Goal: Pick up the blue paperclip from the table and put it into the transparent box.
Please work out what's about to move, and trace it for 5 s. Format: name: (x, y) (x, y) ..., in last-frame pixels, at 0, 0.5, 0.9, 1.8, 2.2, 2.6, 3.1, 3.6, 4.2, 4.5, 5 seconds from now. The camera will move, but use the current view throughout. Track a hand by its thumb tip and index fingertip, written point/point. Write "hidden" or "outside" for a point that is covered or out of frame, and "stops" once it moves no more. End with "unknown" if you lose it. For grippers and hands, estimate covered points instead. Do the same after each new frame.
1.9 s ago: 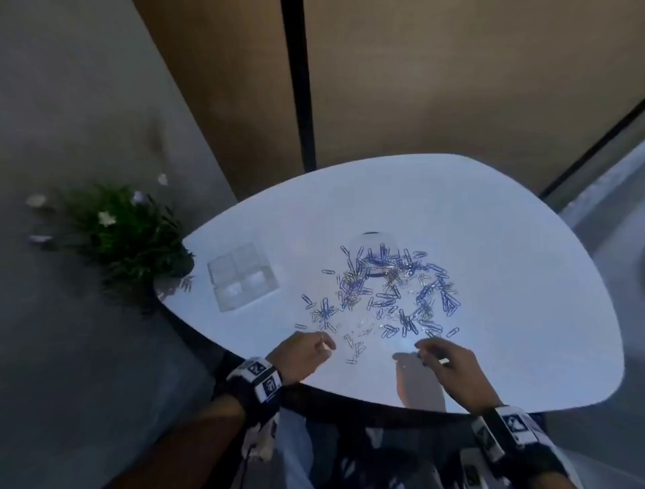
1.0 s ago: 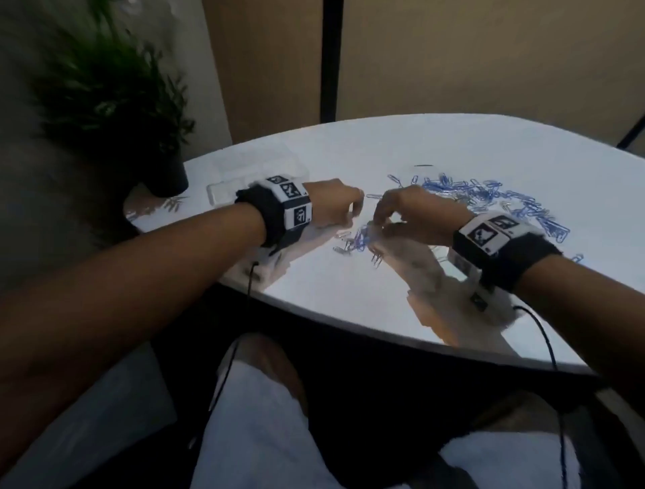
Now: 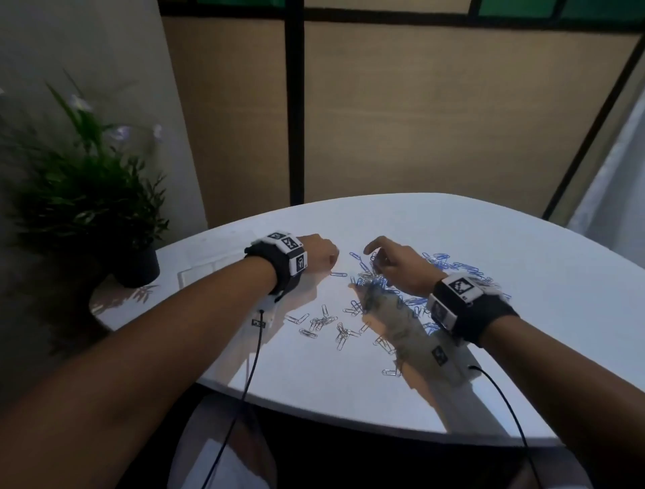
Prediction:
bunch of blue paperclips: hidden hidden hidden hidden hidden hidden hidden (388, 230) (215, 252) hidden hidden
bunch of blue paperclips: (378, 261) hidden hidden hidden hidden hidden hidden (442, 229) hidden hidden hidden
left hand: (322, 257)/(326, 263) (347, 268)/(341, 273) (349, 242)/(356, 231) (363, 252)/(365, 256) (364, 256)/(358, 261) (380, 230)/(393, 235) (397, 248)/(402, 245) (377, 224)/(378, 227) (207, 244)/(202, 246) (199, 261)/(212, 252) (232, 214)/(234, 215)
right hand: (383, 262)/(367, 258) (376, 283)/(364, 278) (396, 259)/(383, 260) (386, 247)/(385, 246) (456, 237)/(441, 242) (467, 242)/(469, 257) (447, 257)/(447, 255) (454, 228)/(446, 229) (255, 233)/(248, 244) (230, 241)/(235, 249) (277, 218)/(277, 227)

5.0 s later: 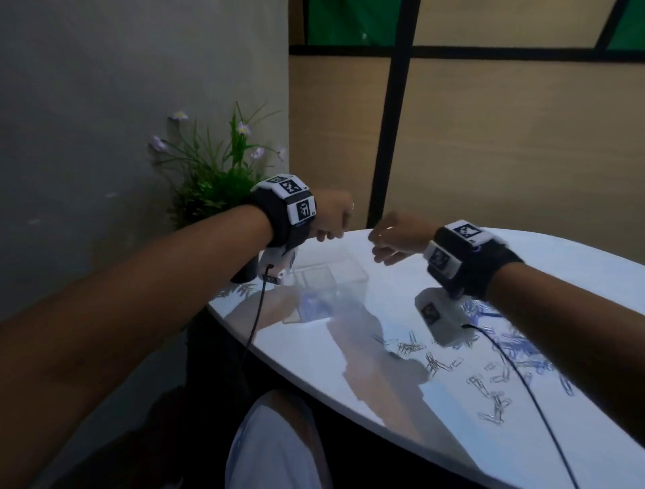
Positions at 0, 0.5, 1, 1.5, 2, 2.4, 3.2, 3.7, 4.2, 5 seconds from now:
bunch of blue paperclips: hidden hidden hidden hidden hidden hidden (581, 312) (583, 304) (588, 309) (596, 317)
left hand: (338, 232)/(338, 233) (464, 290)/(472, 295) (494, 300)/(496, 302) (488, 281)/(504, 276) (495, 293)/(482, 290) (480, 283)/(484, 278) (489, 266)/(492, 280) (496, 301)/(490, 294) (492, 279)/(501, 278) (527, 293)/(533, 298)
right hand: (379, 241)/(376, 249) (638, 335)/(620, 332) (601, 322)/(593, 313) (595, 325)/(585, 323) (612, 320)/(585, 303) (590, 298)/(589, 320) (574, 317)/(571, 315) (579, 310)/(576, 308) (599, 304)/(576, 301) (572, 315)/(586, 320)

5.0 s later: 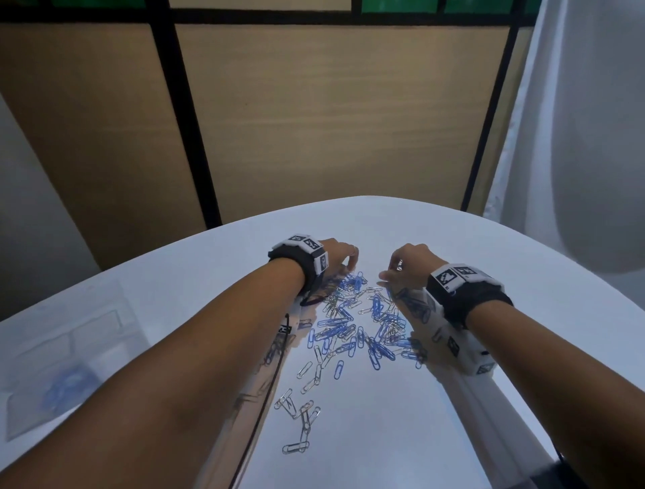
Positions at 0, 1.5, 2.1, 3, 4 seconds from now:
bunch of blue paperclips: hidden (345, 262) (298, 257) hidden hidden
bunch of blue paperclips: (397, 268) (390, 262) (389, 253) (73, 305) hidden
left hand: (341, 264)/(349, 267) (334, 254)/(336, 256) (295, 252)/(302, 257) (19, 353)/(49, 328) (258, 270)/(263, 267)
right hand: (378, 273)/(393, 273) (384, 264)/(399, 273) (381, 252)/(392, 260) (41, 297)/(86, 303) (380, 242)/(374, 246)

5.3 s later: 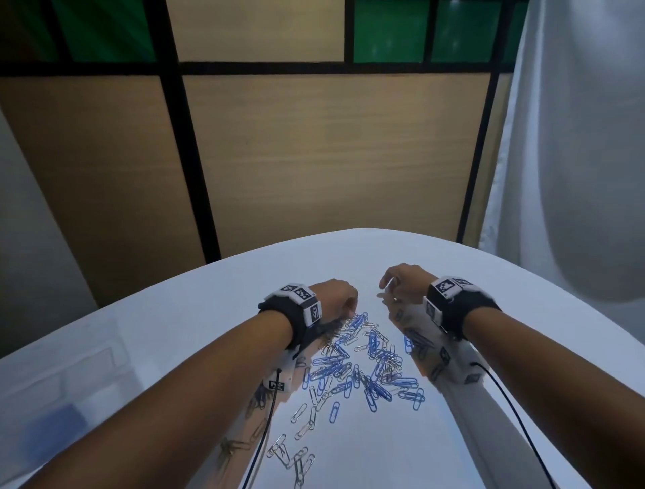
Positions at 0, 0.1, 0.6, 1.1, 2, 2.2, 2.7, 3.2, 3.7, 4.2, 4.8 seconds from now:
bunch of blue paperclips: (390, 285) (399, 284) hidden hidden hidden hidden hidden hidden (349, 291) (354, 289) (348, 289)
left hand: (350, 311)/(349, 309) (344, 306)/(347, 309) (315, 287)/(327, 286) (333, 304)/(322, 304) (315, 294)/(323, 300) (331, 297)/(322, 297) (326, 291)/(321, 298) (343, 273)/(339, 280) (343, 273)/(344, 281) (348, 291)/(346, 291) (347, 290)/(343, 291)
right hand: (388, 291)/(384, 287) (391, 291)/(389, 288) (397, 296)/(396, 293) (358, 313)/(352, 312) (364, 291)/(366, 298) (359, 291)/(371, 303) (368, 291)/(361, 301) (343, 295)/(342, 298) (346, 290)/(350, 296) (348, 284)/(352, 292) (347, 291)/(350, 298)

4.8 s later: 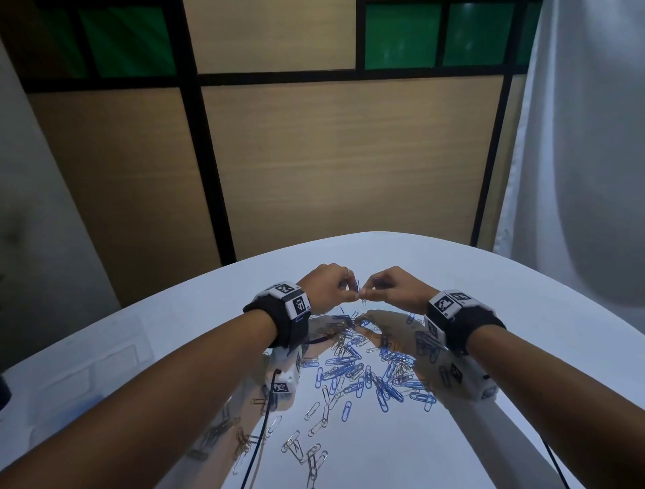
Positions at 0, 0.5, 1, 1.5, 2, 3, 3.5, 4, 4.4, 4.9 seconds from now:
left hand: (359, 292)/(354, 293) (358, 287)/(356, 301) (359, 289)/(355, 297) (325, 279)/(324, 289) (318, 285)/(334, 290) (341, 309)/(339, 307) (342, 305)/(340, 294) (331, 295)/(336, 310) (355, 317)/(352, 312) (349, 310)/(341, 306)
right hand: (359, 292)/(361, 299) (365, 304)/(364, 310) (359, 305)/(365, 312) (365, 298)/(374, 314) (391, 291)/(370, 289) (366, 311)/(368, 312) (387, 290)/(369, 297) (410, 292)/(411, 302) (408, 318)/(410, 315) (408, 303)/(413, 302)

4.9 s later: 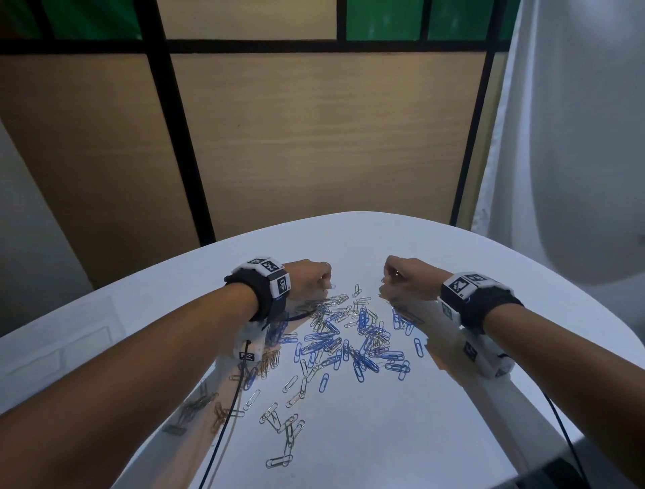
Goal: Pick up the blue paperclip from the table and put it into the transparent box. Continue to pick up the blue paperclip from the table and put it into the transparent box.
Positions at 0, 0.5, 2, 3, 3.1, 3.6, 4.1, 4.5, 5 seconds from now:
bunch of blue paperclips: hidden hidden (392, 318) (208, 294) (158, 298) hidden hidden hidden hidden
bunch of blue paperclips: hidden hidden hidden (407, 310) (401, 308) (282, 259) (9, 354) hidden hidden
left hand: (328, 287)/(321, 284) (307, 279)/(317, 295) (382, 299)/(376, 305) (216, 284)/(208, 296) (163, 290)/(156, 304) (41, 361)/(35, 371) outside outside (225, 367)/(239, 366)
right hand: (386, 279)/(391, 279) (400, 289)/(406, 302) (402, 293)/(425, 308) (401, 321)/(398, 321) (400, 319)/(399, 322) (284, 260)/(296, 268) (9, 351)/(38, 340) (29, 328)/(36, 332) (329, 322)/(316, 332)

